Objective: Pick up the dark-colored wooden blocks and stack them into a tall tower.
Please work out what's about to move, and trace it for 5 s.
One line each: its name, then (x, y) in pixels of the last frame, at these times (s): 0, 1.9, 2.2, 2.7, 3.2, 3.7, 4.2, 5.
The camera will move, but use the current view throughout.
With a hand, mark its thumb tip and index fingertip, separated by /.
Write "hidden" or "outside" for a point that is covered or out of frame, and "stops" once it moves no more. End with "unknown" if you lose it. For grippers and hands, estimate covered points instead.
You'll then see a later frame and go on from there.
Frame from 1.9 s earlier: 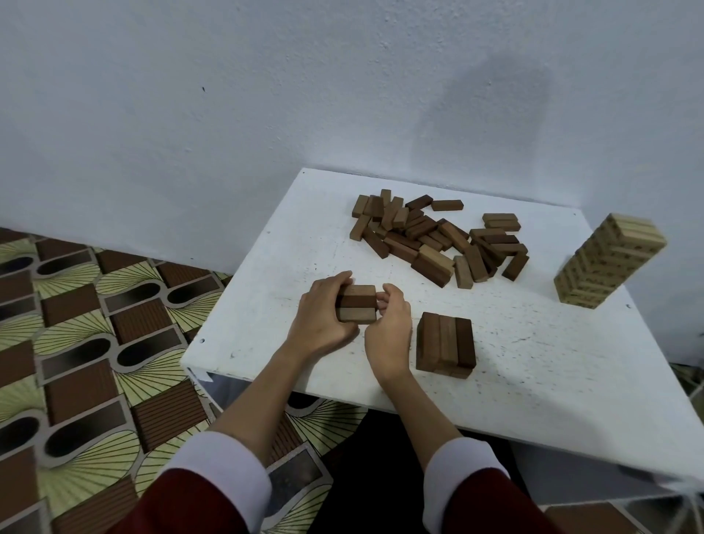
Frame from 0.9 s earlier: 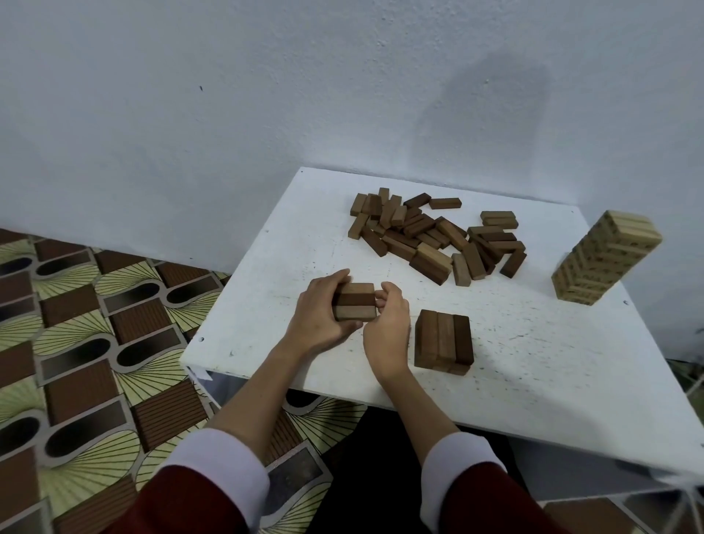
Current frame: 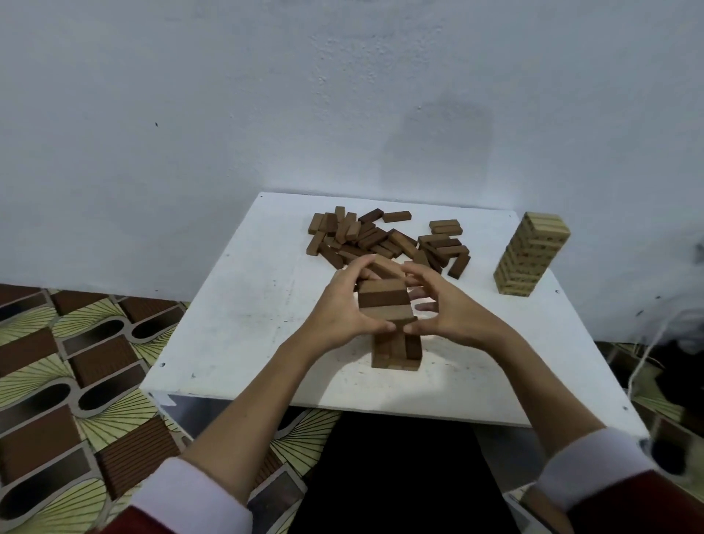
row of three wooden blocks: (385, 301) (399, 329) stops
left hand: (393, 328)/(376, 258) (358, 306)/(368, 300) (365, 313)/(377, 302) (395, 336)/(374, 302) (387, 361)/(373, 304) (383, 354)/(372, 303) (387, 357)/(375, 303) (349, 304)/(358, 300)
right hand: (399, 329)/(395, 264) (445, 316)/(424, 303) (442, 321)/(421, 303) (416, 343)/(423, 307) (414, 356)/(421, 307) (414, 356)/(421, 307) (413, 354)/(422, 307) (456, 308)/(453, 294)

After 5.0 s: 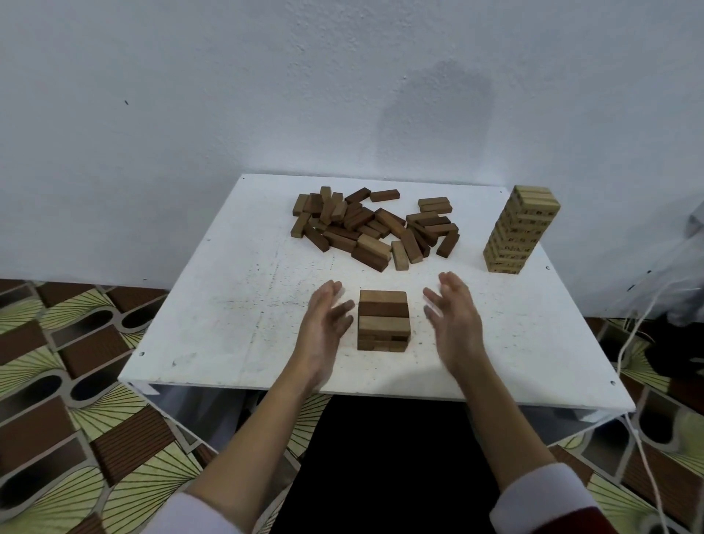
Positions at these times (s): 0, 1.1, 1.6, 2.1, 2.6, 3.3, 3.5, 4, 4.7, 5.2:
dark brown wooden block: (317, 238) (297, 249) (276, 274) (257, 289) (273, 295) (272, 310) (272, 311) (271, 311) (309, 289) (369, 306)
brown wooden block: hidden (322, 260) (301, 283) (286, 294) (289, 298) (288, 312) (288, 313) (289, 313) (328, 290) (387, 307)
dark brown wooden block: (370, 260) (363, 258) (337, 244) (299, 291) (298, 298) (301, 311) (301, 311) (300, 312) (342, 287) (402, 305)
left hand: (331, 286)/(341, 281) (315, 265)/(315, 256) (294, 267)/(291, 271) (283, 283)/(269, 281) (259, 289)/(264, 270) (289, 338)/(290, 273) (287, 342)/(289, 274) (288, 342)/(290, 274) (329, 319)/(310, 228) (395, 333)/(378, 246)
right hand: (441, 286)/(439, 272) (364, 272)/(370, 255) (349, 254)/(360, 245) (289, 296)/(305, 292) (311, 303)/(309, 286) (287, 331)/(300, 283) (288, 331)/(296, 276) (289, 332)/(297, 275) (320, 315)/(327, 245) (388, 330)/(385, 267)

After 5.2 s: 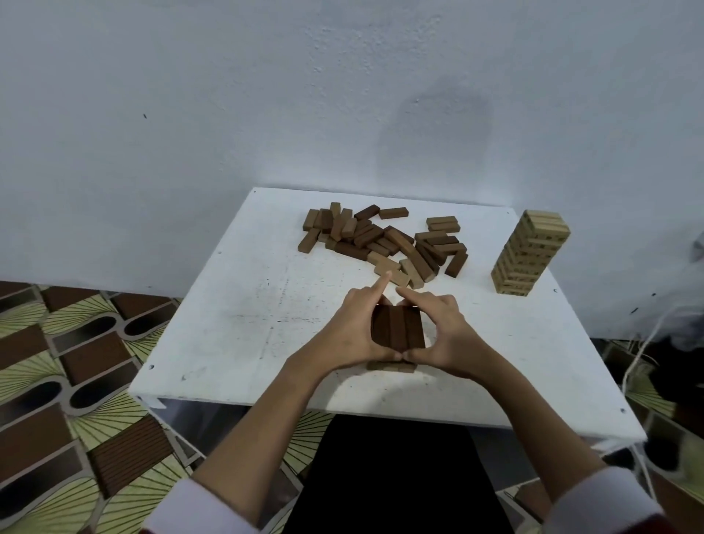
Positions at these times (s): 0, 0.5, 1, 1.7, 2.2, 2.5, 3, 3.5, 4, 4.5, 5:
left hand: (407, 356)/(391, 268) (404, 357)/(388, 277) (402, 353)/(386, 274) (358, 315)/(372, 299) (360, 319)/(370, 301) (359, 319)/(370, 300) (365, 322)/(372, 300) (381, 375)/(369, 306) (383, 367)/(370, 305) stops
right hand: (399, 352)/(397, 288) (399, 356)/(409, 282) (394, 353)/(402, 282) (443, 325)/(420, 307) (437, 326)/(418, 305) (435, 324)/(419, 301) (438, 325)/(419, 301) (439, 320)/(422, 305) (409, 331)/(415, 310) (397, 372)/(417, 315) (399, 370)/(416, 314)

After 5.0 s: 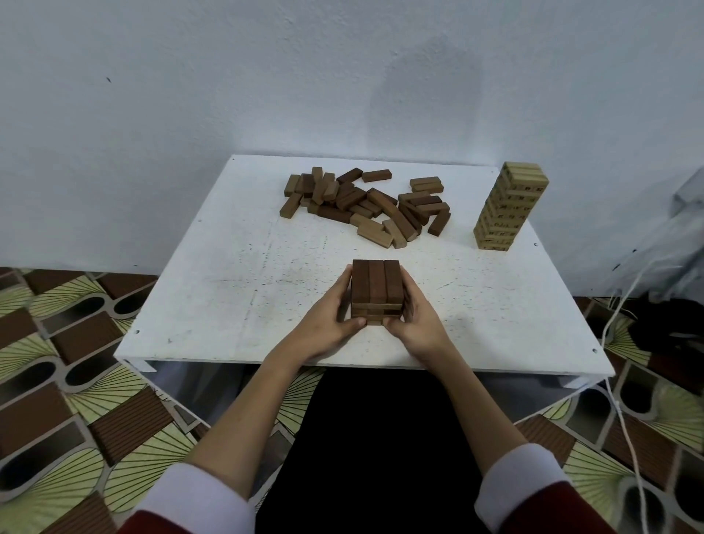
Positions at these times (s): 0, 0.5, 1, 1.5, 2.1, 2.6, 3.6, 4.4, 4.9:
dark brown wooden block: (334, 214) (334, 214) (333, 212) (317, 244) (265, 274) (268, 281) (270, 282) (271, 283) (277, 297)
light brown wooden block: (374, 236) (374, 236) (372, 232) (370, 243) (275, 250) (284, 275) (283, 275) (288, 280) (283, 286)
medium brown wooden block: (365, 222) (365, 222) (362, 218) (368, 232) (284, 241) (293, 264) (292, 267) (300, 280) (285, 274)
left hand: (364, 320)/(353, 263) (326, 296)/(333, 254) (335, 238)/(342, 210) (315, 248)/(326, 242) (261, 296)/(275, 280) (268, 295)/(285, 261) (257, 294)/(269, 253) (256, 297)/(265, 255) (273, 307)/(281, 253)
right hand: (382, 324)/(398, 271) (422, 280)/(415, 253) (374, 240)/(370, 227) (372, 250)/(376, 233) (267, 249)/(288, 249) (283, 267)/(300, 264) (299, 287)/(289, 267) (313, 304)/(304, 274) (311, 301)/(292, 257)

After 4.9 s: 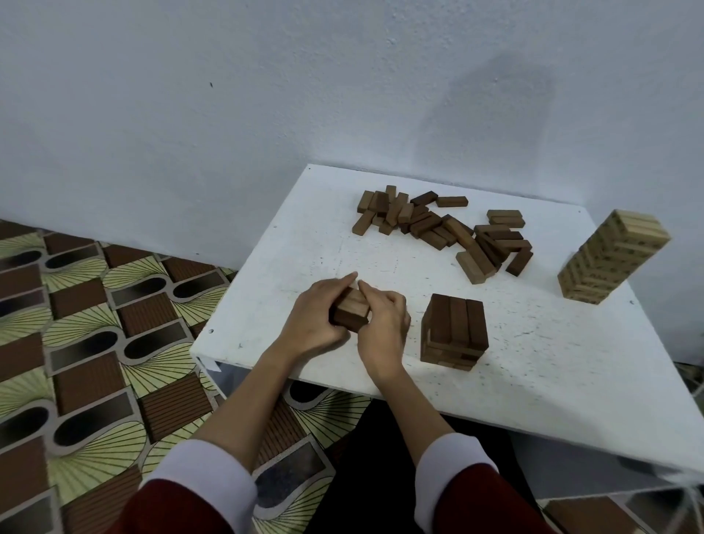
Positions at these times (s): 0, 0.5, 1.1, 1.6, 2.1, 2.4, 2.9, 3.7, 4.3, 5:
dark brown wooden block: (348, 319) (352, 317) (349, 317) (349, 316) (349, 316) (349, 316) (353, 298) (471, 324) (462, 329) (461, 327)
light brown wooden block: (353, 307) (351, 304) (349, 303) (349, 303) (349, 303) (348, 303) (345, 290) (471, 309) (463, 313) (462, 312)
medium brown wooden block: (359, 296) (359, 292) (356, 292) (353, 292) (351, 292) (350, 291) (338, 282) (472, 295) (465, 299) (464, 298)
left hand: (341, 328)/(355, 274) (359, 326)/(351, 270) (356, 325)/(349, 271) (356, 325)/(349, 270) (359, 324)/(350, 271) (358, 325)/(348, 270) (367, 305)/(330, 251) (482, 342)/(481, 251) (459, 349)/(450, 260) (465, 344)/(444, 260)
right hand: (379, 327)/(365, 279) (382, 323)/(379, 284) (376, 319)/(373, 286) (376, 323)/(370, 287) (376, 323)/(366, 289) (374, 322)/(367, 288) (368, 306)/(366, 273) (477, 341)/(483, 265) (467, 350)/(478, 270) (464, 347)/(475, 271)

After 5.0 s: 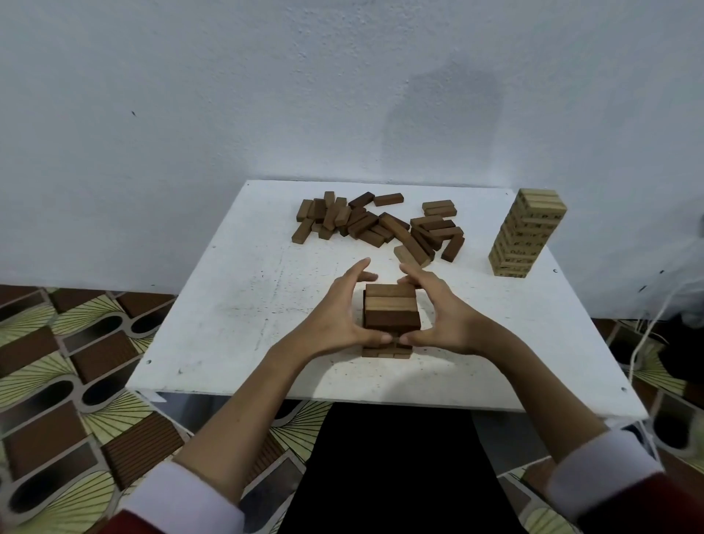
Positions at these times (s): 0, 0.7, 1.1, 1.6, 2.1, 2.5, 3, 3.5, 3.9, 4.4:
left hand: (395, 334)/(370, 257) (355, 294)/(372, 293) (361, 293)/(375, 283) (376, 340)/(363, 282) (374, 333)/(361, 282) (373, 334)/(363, 283) (374, 332)/(363, 285) (374, 339)/(358, 281) (350, 339)/(344, 278) (321, 268)/(333, 243)
right hand: (396, 336)/(399, 263) (438, 298)/(414, 283) (427, 291)/(408, 280) (400, 332)/(413, 280) (403, 329)/(415, 281) (403, 330)/(414, 281) (400, 329)/(413, 281) (403, 341)/(412, 279) (420, 346)/(428, 280) (416, 260)/(411, 270)

